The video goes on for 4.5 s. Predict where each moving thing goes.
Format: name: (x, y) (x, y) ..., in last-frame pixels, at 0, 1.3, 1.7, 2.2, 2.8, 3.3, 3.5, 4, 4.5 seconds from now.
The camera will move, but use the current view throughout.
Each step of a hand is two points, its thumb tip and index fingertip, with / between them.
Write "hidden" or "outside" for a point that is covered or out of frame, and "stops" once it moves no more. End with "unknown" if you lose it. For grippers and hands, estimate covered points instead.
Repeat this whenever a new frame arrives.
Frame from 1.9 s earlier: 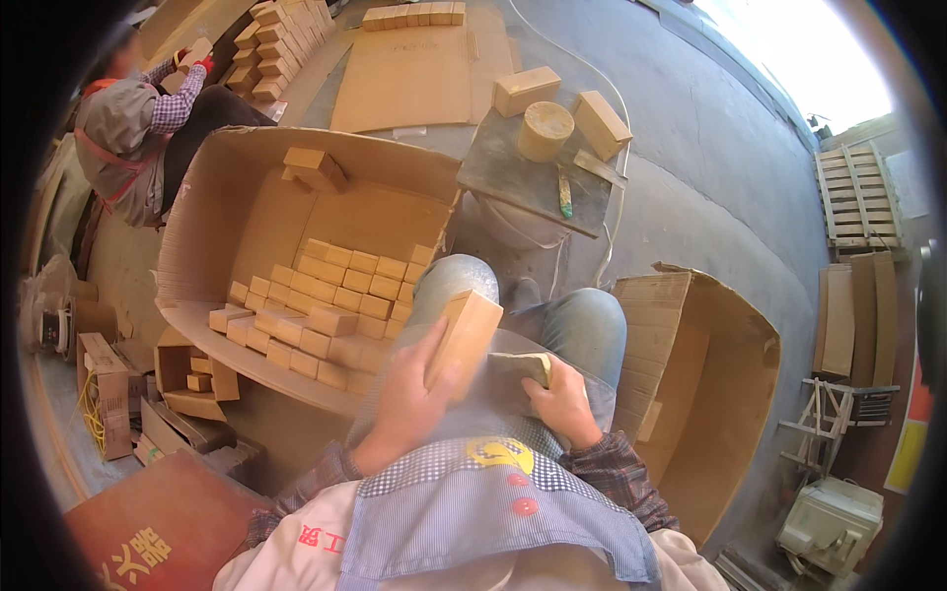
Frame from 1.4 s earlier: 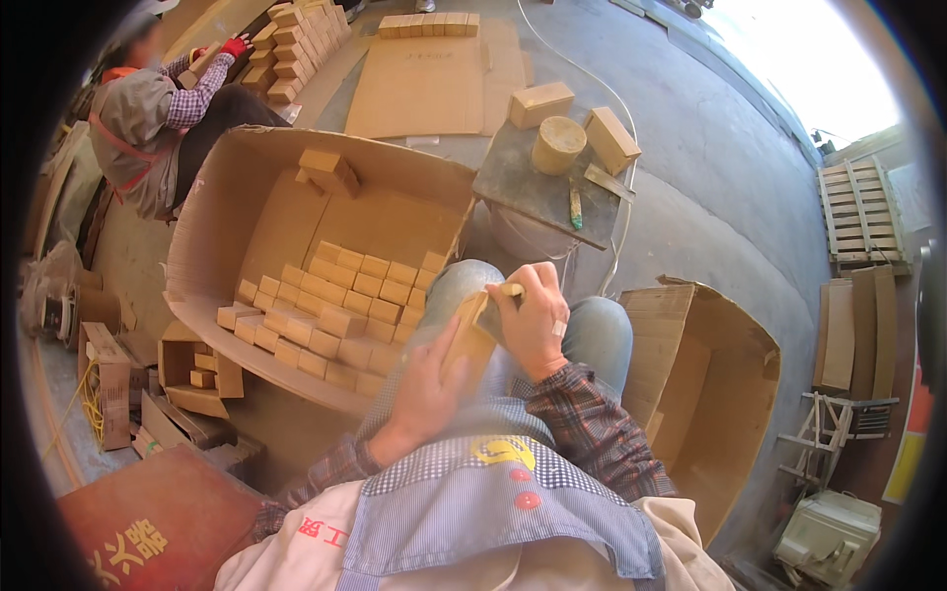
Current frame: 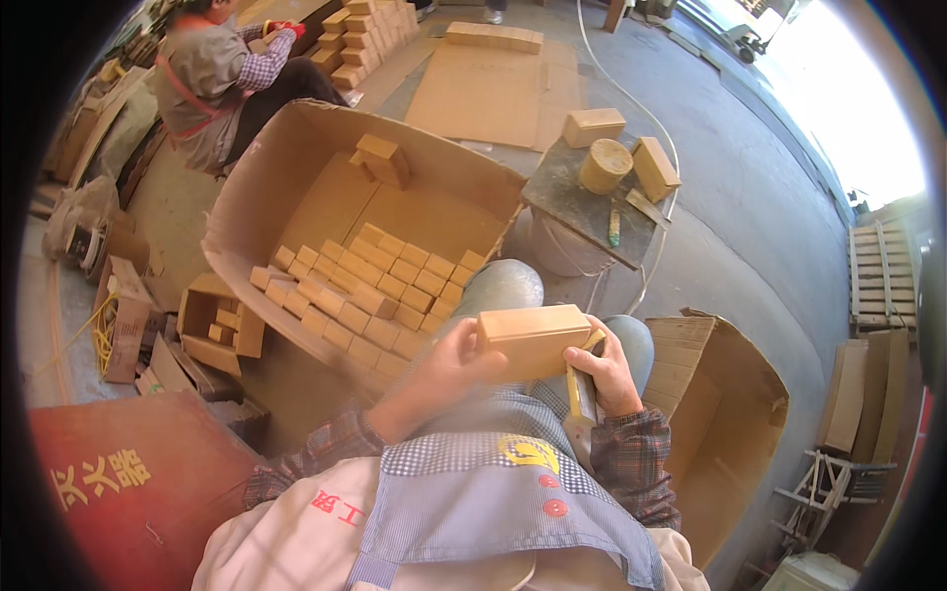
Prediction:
small wooden box: (533, 341) (339, 214) (340, 244) hidden hidden hidden hidden hidden hidden
small wooden box with yellow patch: (382, 157) (382, 157) (382, 157) (382, 157) (380, 156) (370, 161) (376, 155) (415, 184) (497, 305)
yellow and gray sanding pad: (580, 384) (615, 315) (617, 309) (615, 310) (618, 313) (609, 309) (596, 313) hidden hidden
left hand: (498, 350)/(499, 334) (332, 213)/(338, 203) (332, 245)/(338, 236) (372, 162)/(363, 178) (381, 148)/(369, 159) (370, 157)/(339, 167) (360, 165)/(350, 164) (395, 193)/(404, 172) (482, 297)/(492, 268)
right hand: (559, 351)/(556, 318) (610, 286)/(608, 285) (612, 286)/(609, 287) (609, 286)/(607, 289) (614, 294)/(610, 294) (603, 289)/(599, 287) (588, 293)/(582, 291) (517, 399)/(535, 381) (587, 293)/(597, 287)

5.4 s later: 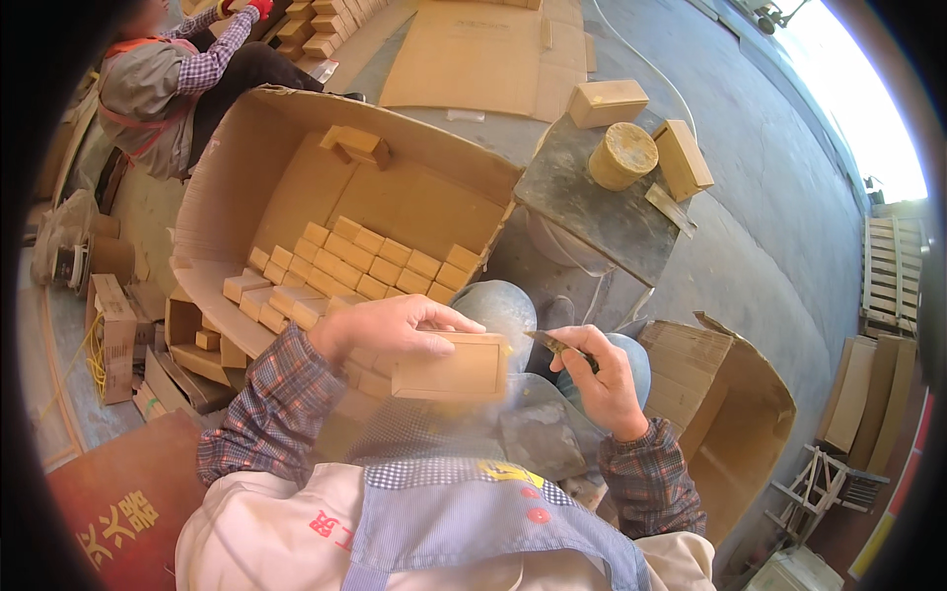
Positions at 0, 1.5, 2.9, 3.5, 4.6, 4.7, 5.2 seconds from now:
small wooden box with yellow patch: (450, 366) (445, 359) (445, 358) (445, 356) (483, 346) (488, 350) (491, 331)
green-handled scraper knife: (559, 347) (542, 353) (539, 353) (540, 354) (611, 360) (609, 336) (631, 276)
left hand: (452, 357)/(479, 336) (450, 345)/(477, 335) (454, 343)/(479, 335) (454, 342)/(477, 335) (473, 334)/(495, 304) (480, 339)/(501, 307) (474, 314)/(489, 282)
right hand: (562, 355)/(553, 343) (543, 359)/(534, 347) (557, 380)/(532, 354) (557, 378)/(532, 356) (610, 353)/(597, 347) (595, 341)/(584, 338) (589, 297)/(594, 298)

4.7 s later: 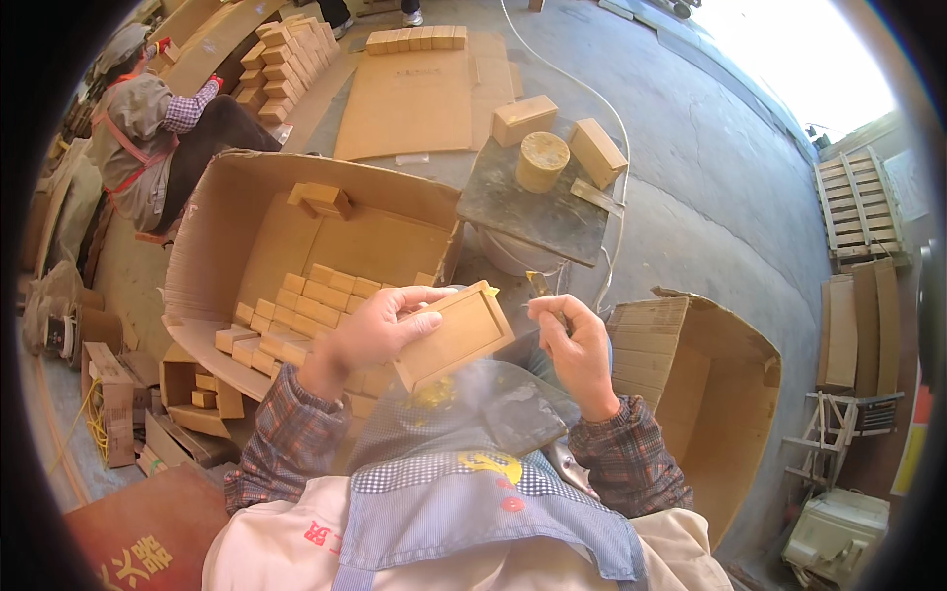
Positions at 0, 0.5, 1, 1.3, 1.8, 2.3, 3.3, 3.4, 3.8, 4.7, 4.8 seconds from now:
small wooden box with yellow patch: (451, 335) (453, 321) (354, 316) (362, 321) (371, 321) (406, 335) (426, 409) stops
yellow and gray sanding pad: hidden hidden hidden hidden hidden hidden (521, 383) (484, 372) (488, 369) (481, 367) (478, 369)
green-handled scraper knife: (545, 295) (556, 251) (448, 350) (482, 312) (448, 355) (553, 230) (568, 219) stops
left hand: (440, 321)/(456, 298) (435, 307)/(444, 283) (337, 303)/(343, 281) (342, 308)/(349, 284) (350, 310)/(357, 287) (387, 322)/(397, 300) (420, 398)/(437, 376) stops
right hand: (540, 308)/(531, 310) (529, 277)/(534, 278) (454, 381)/(461, 374) (465, 360)/(482, 341) (455, 388)/(464, 379) (559, 247)/(549, 239) (526, 383)/(513, 367) (489, 379)/(482, 363) (464, 375)/(469, 365) (463, 379)/(475, 364) (460, 385)/(471, 370)

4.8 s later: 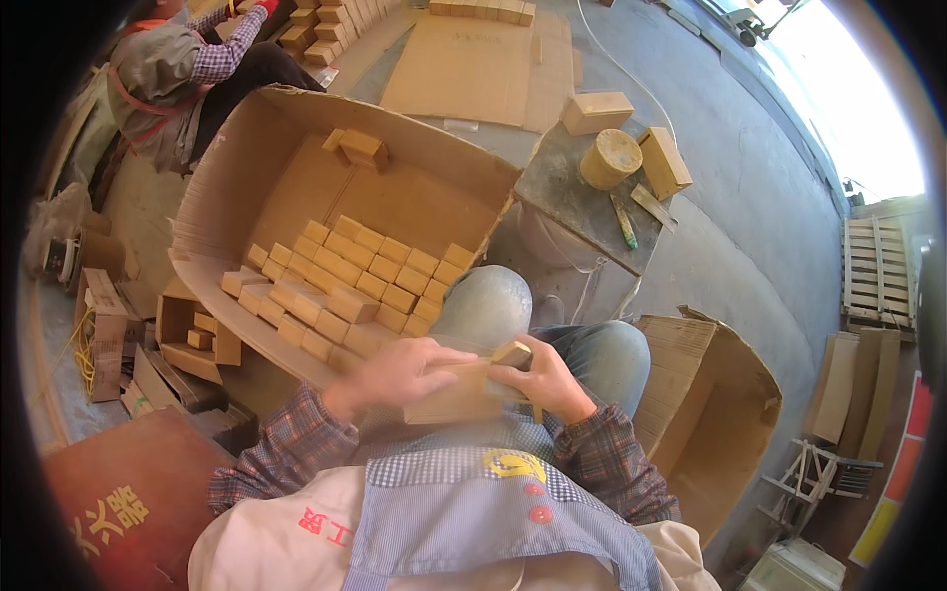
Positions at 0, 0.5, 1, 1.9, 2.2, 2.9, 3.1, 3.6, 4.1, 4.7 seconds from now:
small wooden box with yellow patch: (451, 392) (451, 389) (494, 370) (505, 333) (507, 338) (512, 349) (513, 355) (522, 362) (530, 357) (524, 364)
yellow and gray sanding pad: (511, 359) (533, 414) hidden hidden hidden hidden hidden hidden hidden hidden
left hand: (450, 380)/(470, 356) (448, 368)/(465, 351) (461, 329)/(490, 330) (505, 392)/(515, 350) (497, 383)/(518, 351) (490, 330)/(486, 296) (516, 337)/(532, 328) (525, 346)/(538, 331) (542, 362)/(516, 270) (517, 318)/(516, 279)
right hand: (491, 374)/(502, 358) (512, 422)/(527, 400) (498, 423)/(530, 330) (502, 368)/(544, 316) (516, 375)/(536, 320) (522, 367)/(543, 330) (521, 371)/(548, 332) (532, 376)/(558, 338) (557, 370)/(561, 334) (531, 377)/(549, 337)

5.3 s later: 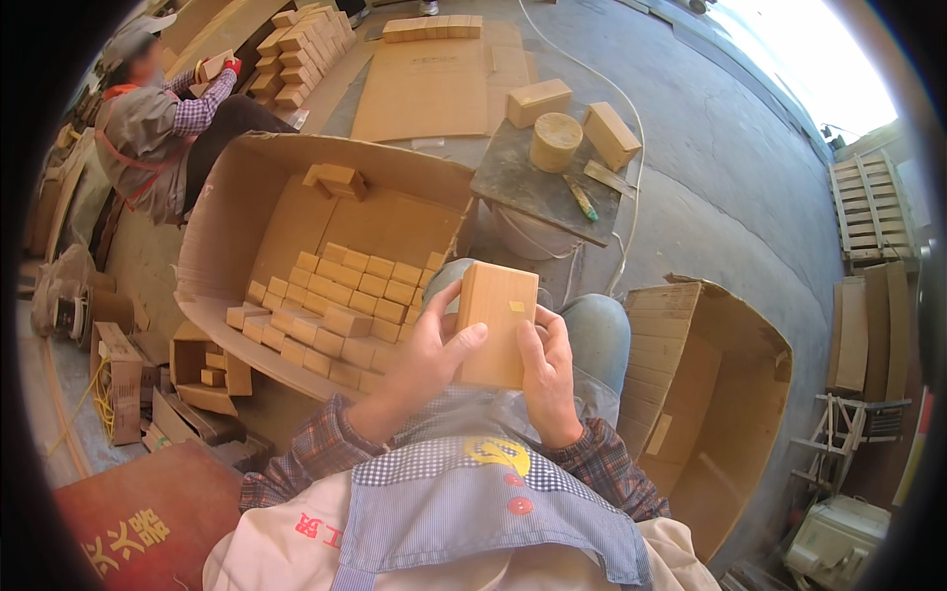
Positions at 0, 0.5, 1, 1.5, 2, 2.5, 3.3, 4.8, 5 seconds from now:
small wooden box with yellow patch: (494, 325) (508, 307) (610, 324) (693, 415) (630, 419) (631, 433) hidden hidden hidden
small wooden box: (339, 180) (339, 180) (339, 180) (339, 180) (339, 180) (339, 180) (326, 186) (398, 223) (507, 271)
left hand: (479, 323)/(466, 284) (494, 312)/(493, 284) (599, 345)/(591, 308) (560, 315)/(556, 294) (530, 308)/(530, 296) (464, 275)/(463, 263) (351, 198)/(333, 181) (369, 264)/(360, 224) (471, 325)/(469, 257)
right hand: (521, 323)/(524, 306) (524, 364)/(517, 341) (627, 370)/(606, 346) (684, 434)/(687, 433) (617, 428)/(627, 438) (613, 447)/(634, 451) (603, 294)/(599, 284) (583, 298)/(590, 281) (566, 305)/(563, 277)

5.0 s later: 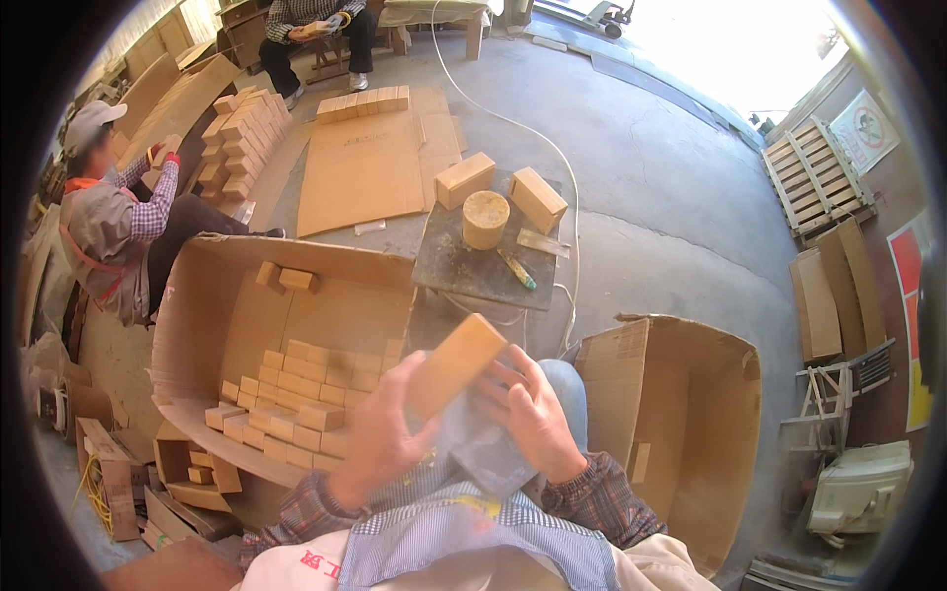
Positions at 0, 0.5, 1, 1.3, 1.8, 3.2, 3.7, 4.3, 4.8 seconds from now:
small wooden box: (453, 366) (511, 414) (505, 418) (492, 422) (487, 417) (430, 416) (412, 406) stops
green-handled scraper knife: (516, 269) (516, 269) (516, 269) (516, 269) (516, 269) (518, 273) (501, 306) (461, 381) (464, 390)
left hand: (431, 416)/(418, 357) (494, 467)/(449, 399) (470, 437)/(473, 416) (444, 417)/(478, 415) (463, 447)/(437, 394) (412, 388)/(426, 376) (408, 381)/(409, 365) (414, 381)/(413, 367) (416, 384)/(414, 369)
right hand: (512, 385)/(509, 353) (562, 391)/(495, 381) (549, 391)/(502, 380) (502, 416)/(514, 366) (495, 426)/(489, 390) (512, 297)/(524, 293) (509, 321)/(508, 318) (468, 392)/(456, 380) (466, 396)/(454, 384)

